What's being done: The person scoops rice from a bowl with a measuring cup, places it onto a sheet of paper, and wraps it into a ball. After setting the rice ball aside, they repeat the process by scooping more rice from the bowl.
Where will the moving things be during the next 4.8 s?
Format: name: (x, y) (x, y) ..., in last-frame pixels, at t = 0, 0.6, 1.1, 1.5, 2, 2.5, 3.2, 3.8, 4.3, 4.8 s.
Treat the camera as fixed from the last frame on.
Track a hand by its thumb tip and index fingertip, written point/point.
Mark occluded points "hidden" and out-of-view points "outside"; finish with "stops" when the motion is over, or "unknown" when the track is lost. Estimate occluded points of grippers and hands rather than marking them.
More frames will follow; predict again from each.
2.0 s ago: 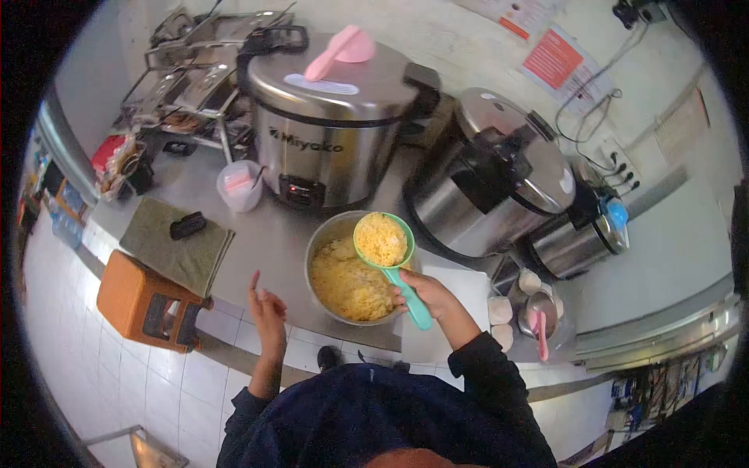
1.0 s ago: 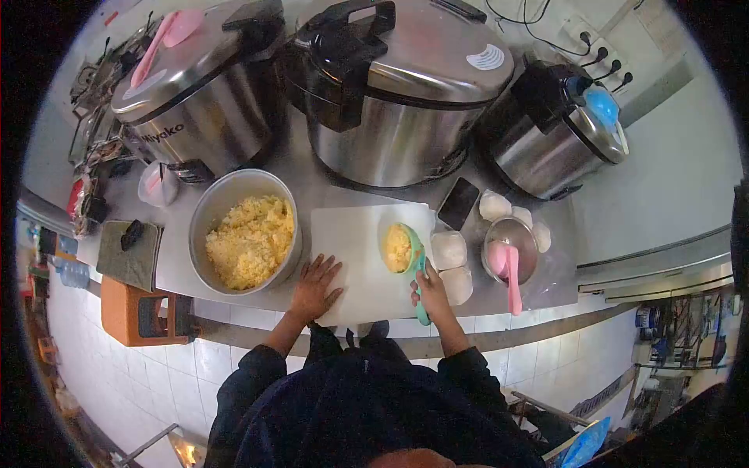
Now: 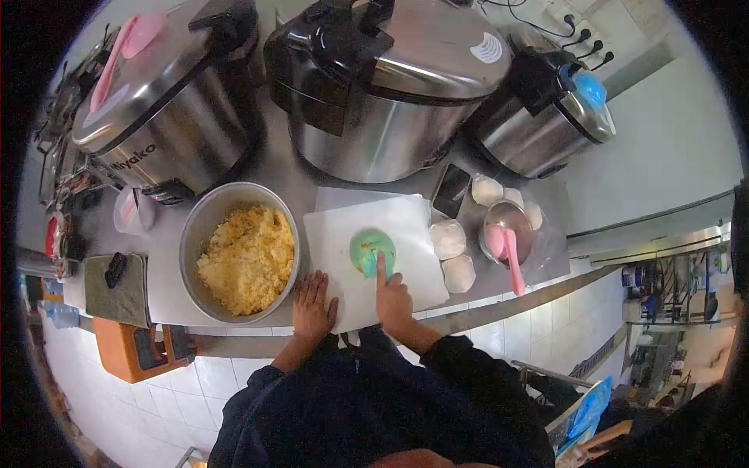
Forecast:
green measuring cup: (372, 253) (372, 250) (376, 242) (278, 216) (235, 229) stops
white wrapping paper sheet: (373, 260) (373, 260) (373, 260) (373, 260) (378, 266) (378, 266) (383, 276) (380, 268) (375, 265) (373, 264)
left hand: (334, 301)/(324, 275) (335, 301)/(324, 277) (336, 302)/(325, 279) (330, 307)/(322, 284) (319, 305)/(324, 292) (328, 320)/(332, 309) (338, 321)/(339, 317) (329, 299)/(323, 297) (400, 308)/(393, 277) (402, 305)/(393, 276)
right hand: (386, 287)/(384, 253) (381, 289)/(385, 254) (385, 286)/(390, 251) (330, 286)/(318, 239) (399, 310)/(398, 289) (427, 302)/(423, 292) (443, 279)/(439, 273) (429, 248)/(429, 247) (370, 225)/(367, 216) (364, 220)/(363, 215)

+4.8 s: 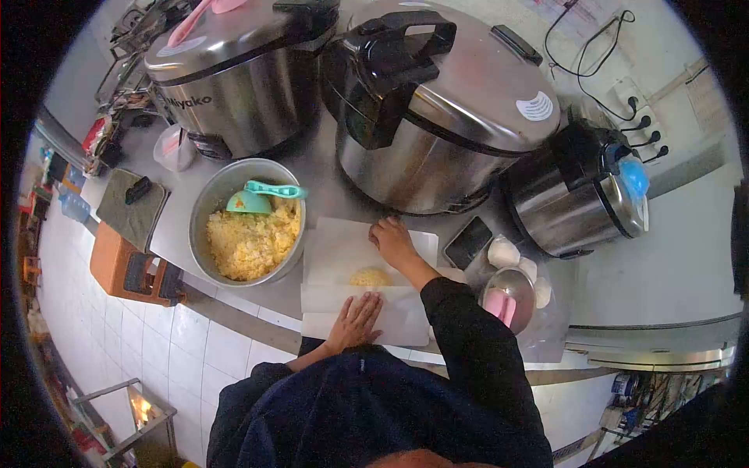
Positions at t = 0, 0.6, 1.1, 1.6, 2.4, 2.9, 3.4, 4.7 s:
white wrapping paper sheet: (367, 284) (367, 295) (368, 292) (367, 290) (366, 304) stops
right hand: (374, 240)/(375, 235) (387, 297)/(382, 291) (371, 245)/(372, 226) (370, 244)/(370, 237) (381, 302)/(373, 291) (415, 297)/(412, 287) (416, 289)/(418, 279) (401, 316)/(399, 299)

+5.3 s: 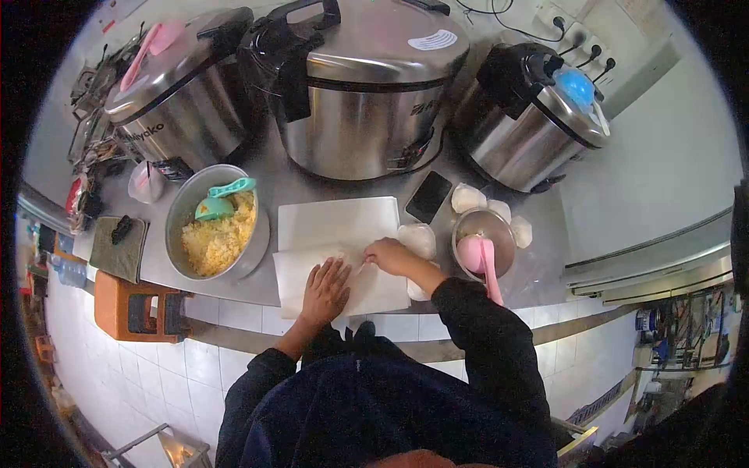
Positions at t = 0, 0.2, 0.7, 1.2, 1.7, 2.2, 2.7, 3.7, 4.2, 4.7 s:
white wrapping paper sheet: (339, 275) (338, 274) (337, 263) (338, 263) (336, 263) (338, 264) (340, 261) (361, 222) (353, 211) (363, 217)
left hand: (346, 290)/(349, 267) (345, 289)/(348, 267) (308, 266)/(304, 257) (308, 258)/(304, 257) (307, 293)/(313, 273) (301, 288)/(315, 279) (312, 264)/(303, 259) (318, 234)/(334, 227) (310, 209)/(307, 200) (324, 187)/(351, 206)
right hand: (367, 259)/(366, 259) (362, 251)/(365, 250) (362, 256)/(364, 245) (361, 257)/(365, 246) (362, 257)/(365, 248) (362, 257)/(365, 249) (362, 257)/(364, 246) (368, 222)/(382, 195) (394, 203)/(369, 195) (381, 229)/(380, 211)

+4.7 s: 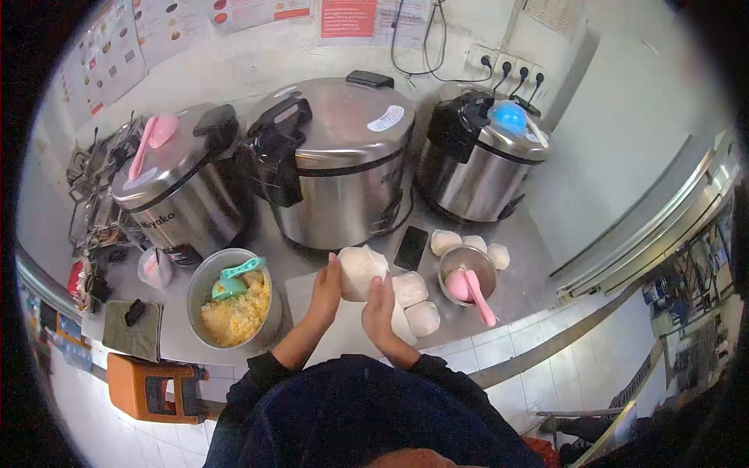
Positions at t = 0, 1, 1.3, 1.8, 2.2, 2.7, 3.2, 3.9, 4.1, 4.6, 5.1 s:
green measuring cup: (232, 283) (232, 283) (232, 283) (232, 283) (229, 282) (255, 281) (254, 306) (238, 279) (260, 287) (227, 320) (232, 284)
white wrapping paper sheet: (360, 273) (407, 282) stops
left hand: (328, 254)/(350, 266) (319, 307)/(329, 308) (307, 332)/(314, 332) (225, 363)/(234, 362) (196, 323)/(187, 316) (196, 319)/(191, 305) (197, 318)/(193, 307) (191, 313)/(193, 305) stops
right hand: (377, 277)/(373, 265) (418, 268)/(422, 269) (422, 272)/(426, 269) (425, 258)/(423, 250) (236, 290)/(222, 278) (256, 284)/(250, 261) (247, 312)/(254, 306) (235, 286)/(231, 260) (255, 289)/(255, 273) (225, 328)/(217, 302) (231, 293)/(226, 267)

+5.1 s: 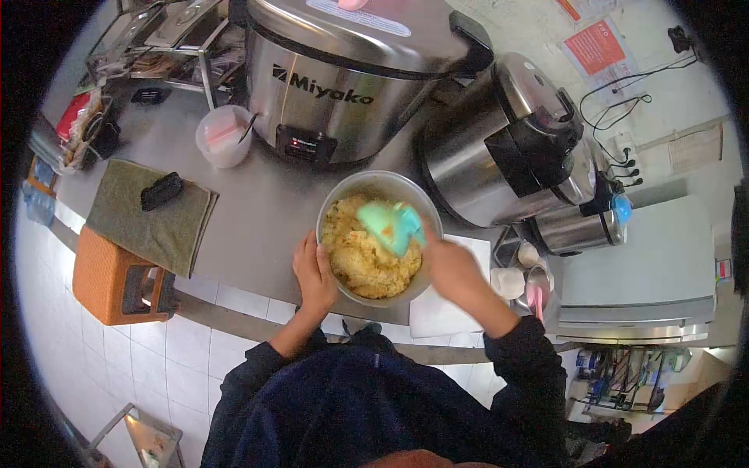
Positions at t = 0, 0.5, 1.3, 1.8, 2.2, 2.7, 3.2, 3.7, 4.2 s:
green measuring cup: (390, 225) (365, 236) (376, 217) (360, 239) (345, 256) (363, 233) (349, 248) (345, 252) (397, 225)
yellow rice portion: hidden hidden hidden hidden hidden hidden hidden (333, 256) (394, 219)
left hand: (320, 247)/(316, 231) (320, 246)/(320, 230) (319, 250)/(316, 234) (319, 250)/(317, 233) (319, 252)/(318, 237) (319, 254)/(313, 237) (319, 253)/(314, 237) (320, 252)/(318, 238) (294, 252)/(300, 239)
right hand: (430, 256)/(428, 218) (401, 259)/(400, 234) (406, 250)/(408, 213) (389, 267)/(395, 236) (367, 280)/(369, 264) (398, 263)/(400, 226) (381, 274)/(387, 244) (366, 267)/(370, 275) (422, 260)/(405, 258)

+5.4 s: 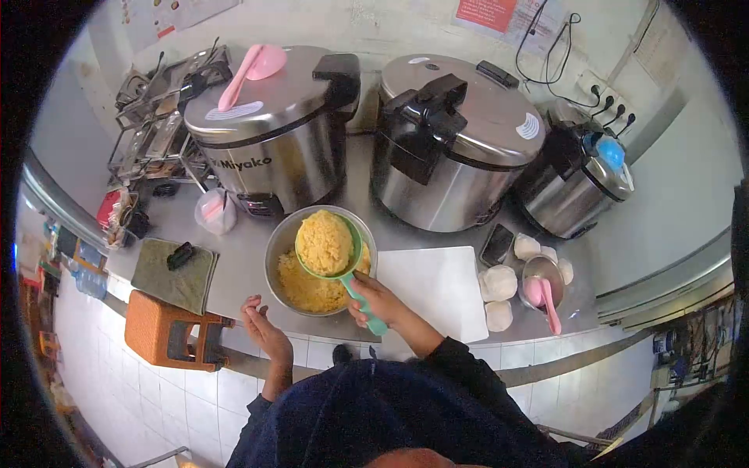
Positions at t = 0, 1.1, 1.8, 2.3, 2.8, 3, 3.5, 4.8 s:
green measuring cup: (334, 253) (463, 303) (452, 303) (423, 291) (422, 295) (424, 293) (423, 293) (324, 253)
yellow rice portion: (324, 242) (468, 292) (457, 291) hidden hidden hidden hidden (436, 304)
left hand: (248, 310)/(258, 301) (396, 337)/(398, 316) (377, 339)/(390, 328) (376, 339)/(389, 327) (376, 340)/(388, 327) (376, 339)/(387, 327) (379, 338)/(388, 328) (377, 325)/(382, 319)
right hand: (353, 281)/(341, 277) (469, 323)/(463, 321) (462, 323)/(460, 312) (436, 324)/(443, 293) (428, 330)/(434, 297) (430, 329)/(435, 297) (425, 328)/(435, 298) (424, 342)/(433, 322)

